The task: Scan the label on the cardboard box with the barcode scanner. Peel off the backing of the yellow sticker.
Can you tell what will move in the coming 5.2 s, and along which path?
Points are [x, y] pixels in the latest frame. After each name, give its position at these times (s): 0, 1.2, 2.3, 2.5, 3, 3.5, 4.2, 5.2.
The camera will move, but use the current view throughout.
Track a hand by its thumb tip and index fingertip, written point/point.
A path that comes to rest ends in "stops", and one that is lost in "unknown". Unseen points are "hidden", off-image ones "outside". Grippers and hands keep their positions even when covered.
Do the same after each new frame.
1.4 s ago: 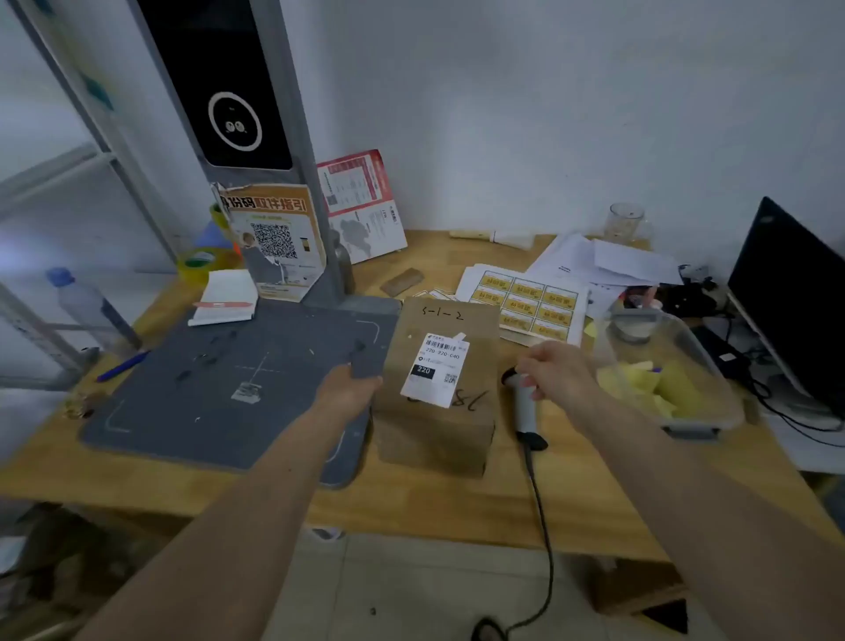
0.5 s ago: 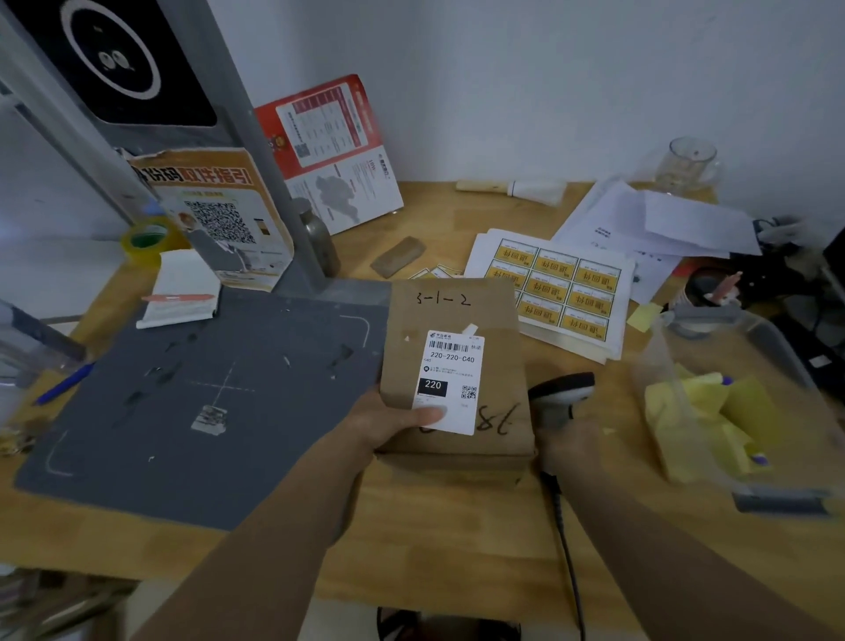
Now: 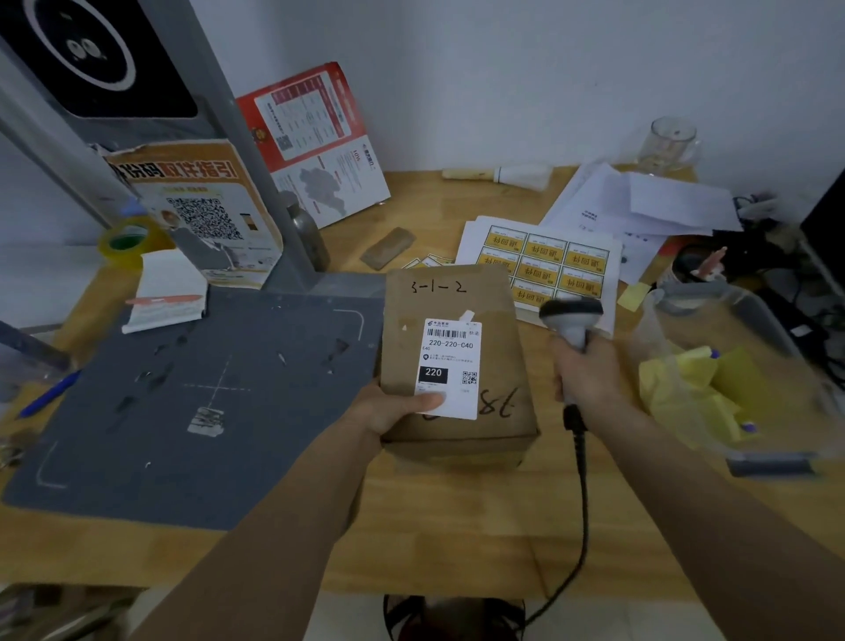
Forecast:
cardboard box with shipping label: [456, 366] [457, 367] [470, 407] stops
corded barcode scanner: [572, 346] [562, 367] [554, 404] stops
yellow sticker with backing: hidden hidden [412, 289] [412, 289] [412, 289] [409, 273] [469, 235] [501, 261]
left hand: [447, 405]/[425, 386] [450, 407]/[430, 381] [388, 321]/[387, 333] [392, 299]/[391, 308] [375, 293]/[377, 297] [395, 281]/[398, 288] [474, 252]/[489, 257] [490, 211]/[529, 225]
right hand: [549, 343]/[556, 346] [533, 357]/[542, 367] [569, 321]/[588, 316] [496, 269]/[497, 262] [408, 300]/[413, 292] [431, 257]/[429, 255] [466, 272]/[472, 242] [503, 193]/[499, 179]

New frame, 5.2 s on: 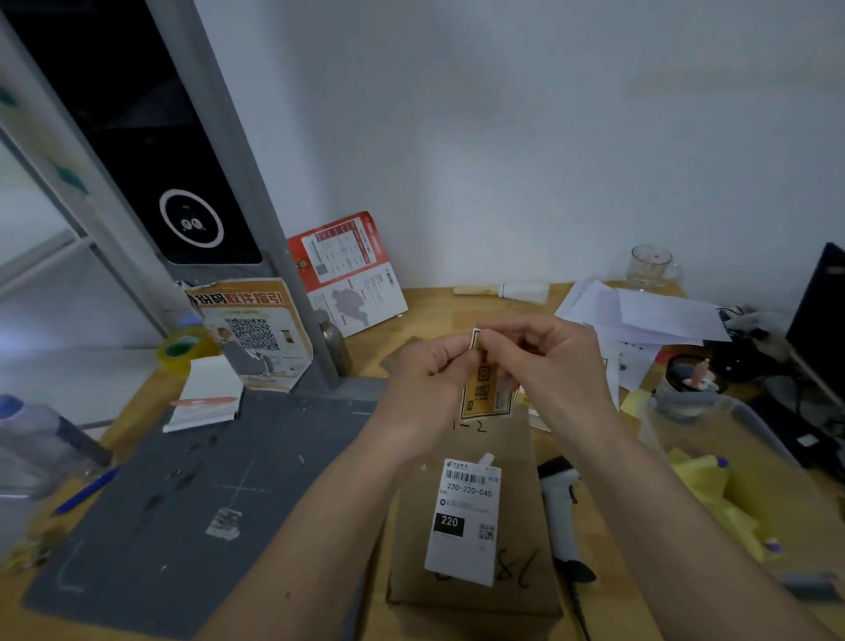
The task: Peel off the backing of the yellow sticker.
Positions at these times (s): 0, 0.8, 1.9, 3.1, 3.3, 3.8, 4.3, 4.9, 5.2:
yellow sticker with backing: [485, 382] [431, 379] [463, 317] [440, 334] [431, 332] [433, 353] [425, 354] stops
left hand: [473, 346]/[504, 355] [437, 345]/[429, 327] [457, 358]/[460, 300] [449, 341]/[450, 310] [445, 338]/[446, 300] [430, 330]/[439, 299] [421, 329]/[433, 302] [422, 333]/[432, 304] [420, 333]/[427, 306]
right hand: [481, 334]/[476, 326] [438, 334]/[429, 342] [456, 312]/[452, 324] [435, 312]/[425, 315] [433, 314]/[424, 304] [423, 315]/[426, 310] [414, 319]/[418, 319] [417, 321]/[418, 322] [421, 328]/[415, 322]

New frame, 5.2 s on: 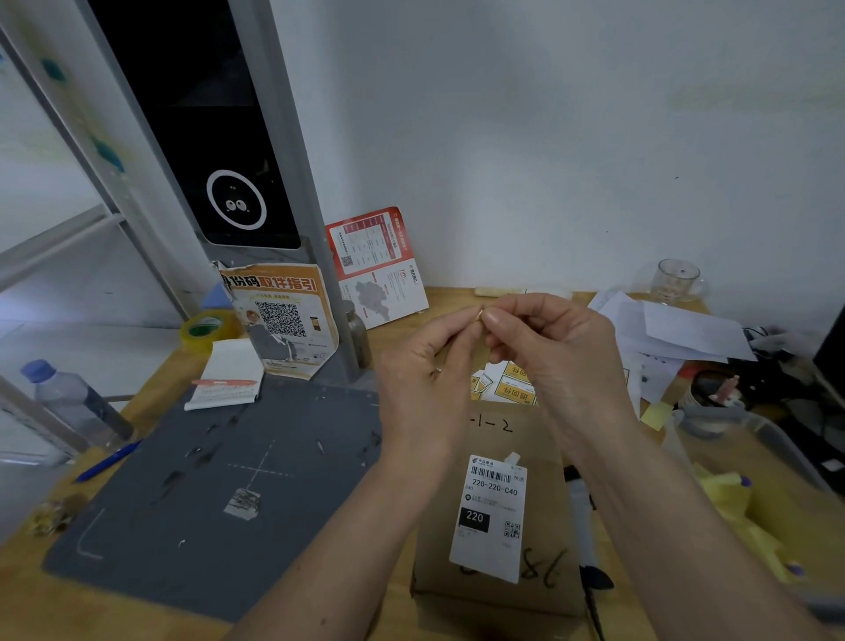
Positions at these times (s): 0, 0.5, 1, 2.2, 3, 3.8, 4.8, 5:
yellow sticker with backing: [481, 344] [487, 355] [498, 350] [474, 351] [466, 352] [488, 377] [478, 360] [484, 374]
left hand: [481, 323]/[491, 297] [480, 325]/[498, 300] [476, 318]/[501, 307] [451, 311]/[479, 306] [454, 310]/[473, 307] [471, 339]/[480, 329] [468, 335]/[481, 297] [472, 336]/[487, 304]
right hand: [483, 318]/[481, 311] [488, 319]/[485, 306] [490, 312]/[499, 297] [466, 321]/[475, 327] [460, 322]/[467, 328] [470, 321]/[480, 321] [461, 328]/[485, 314] [467, 328]/[476, 311]

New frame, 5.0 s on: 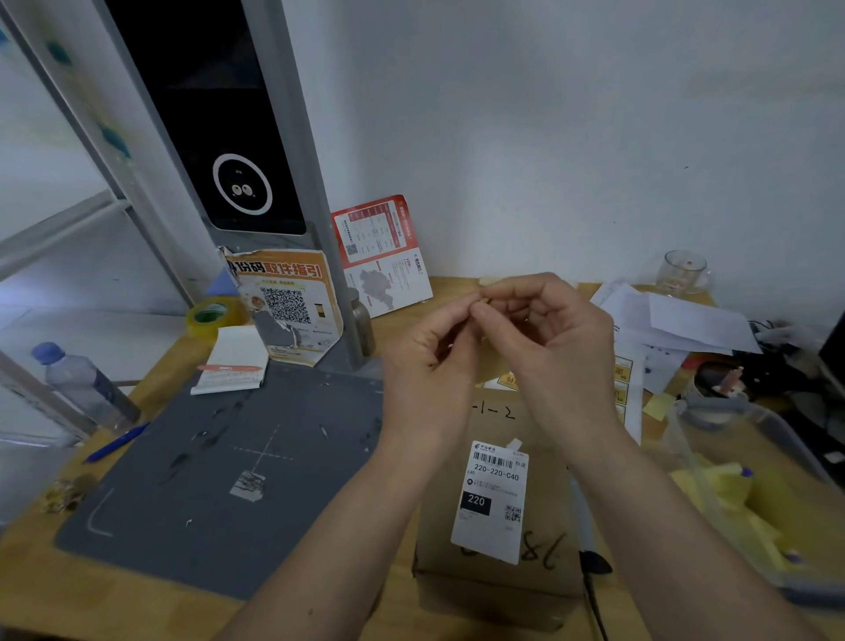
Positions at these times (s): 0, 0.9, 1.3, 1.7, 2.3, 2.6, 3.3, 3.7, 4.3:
left hand: [477, 318]/[492, 287] [480, 310]/[511, 290] [479, 308]/[491, 282] [477, 306]/[496, 290] [480, 321]/[478, 319] [471, 312]/[474, 306] [478, 313]/[480, 295] stops
right hand: [472, 310]/[482, 292] [475, 301]/[478, 293] [482, 296]/[477, 285] [480, 292]/[477, 288] [482, 297]/[478, 311] [468, 319]/[474, 315] [473, 315]/[479, 322] [469, 313]/[475, 317] [467, 316]/[476, 309]

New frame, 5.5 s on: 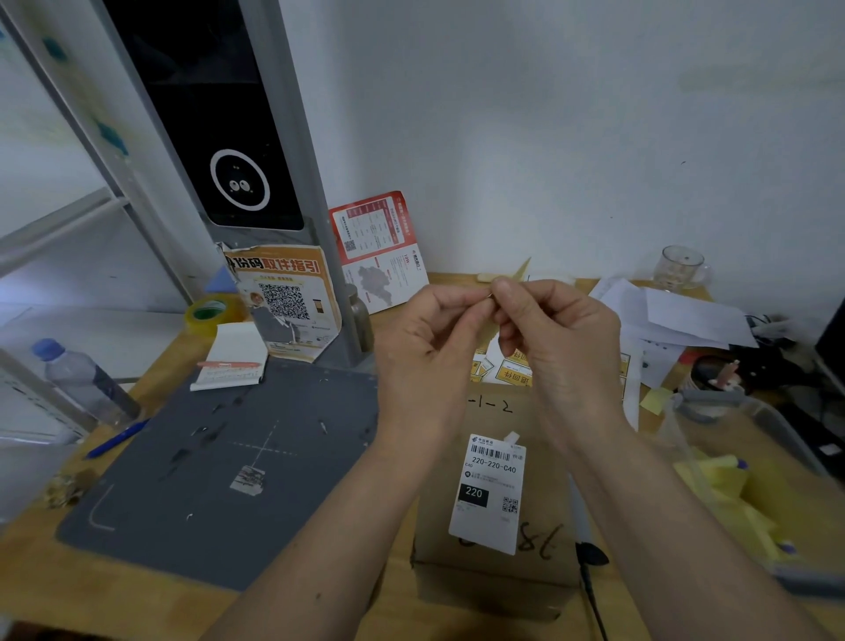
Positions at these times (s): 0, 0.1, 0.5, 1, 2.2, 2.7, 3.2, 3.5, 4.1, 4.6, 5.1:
yellow sticker with backing: [502, 304] [500, 310] [492, 330] [486, 330] [479, 314] [480, 318] [477, 334] [469, 342] [490, 331] [486, 341] [482, 349]
left hand: [490, 306]/[498, 295] [488, 306]/[495, 295] [483, 309]/[492, 300] [477, 308]/[487, 297] [468, 304]/[476, 289] [472, 302]/[480, 292] [466, 297]/[480, 290] [464, 300]/[473, 305] [481, 319]/[494, 281] [488, 309]/[501, 288] [479, 299]/[485, 286]
right hand: [495, 281]/[497, 298] [494, 281]/[497, 297] [489, 292]/[497, 297] [485, 295]/[485, 298] [477, 290]/[475, 290] [481, 290]/[480, 291] [474, 300]/[484, 278] [469, 313]/[477, 312] [482, 299]/[488, 301] [487, 293]/[492, 293] [490, 295]/[482, 290]

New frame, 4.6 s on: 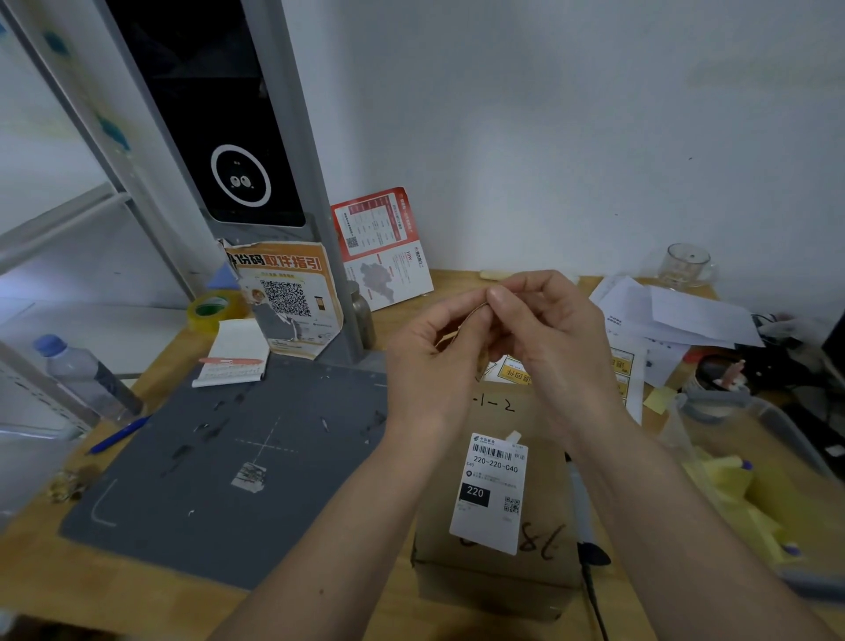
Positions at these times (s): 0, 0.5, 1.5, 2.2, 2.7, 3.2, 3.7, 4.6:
yellow sticker with backing: [488, 341] [484, 350] [478, 348] [480, 351] [491, 350] [489, 348] [483, 301] [441, 295]
left hand: [491, 308]/[504, 287] [481, 299]/[488, 285] [480, 294]/[485, 274] [475, 301]/[485, 280] [482, 309]/[490, 296] [472, 312]/[486, 315] [461, 308]/[472, 315] [449, 300]/[466, 309]
right hand: [490, 292]/[495, 293] [492, 294]/[484, 289] [484, 286]/[479, 282] [482, 296]/[475, 286] [483, 302]/[476, 291] [473, 314]/[475, 296] [475, 310]/[477, 300] [475, 311]/[475, 316]

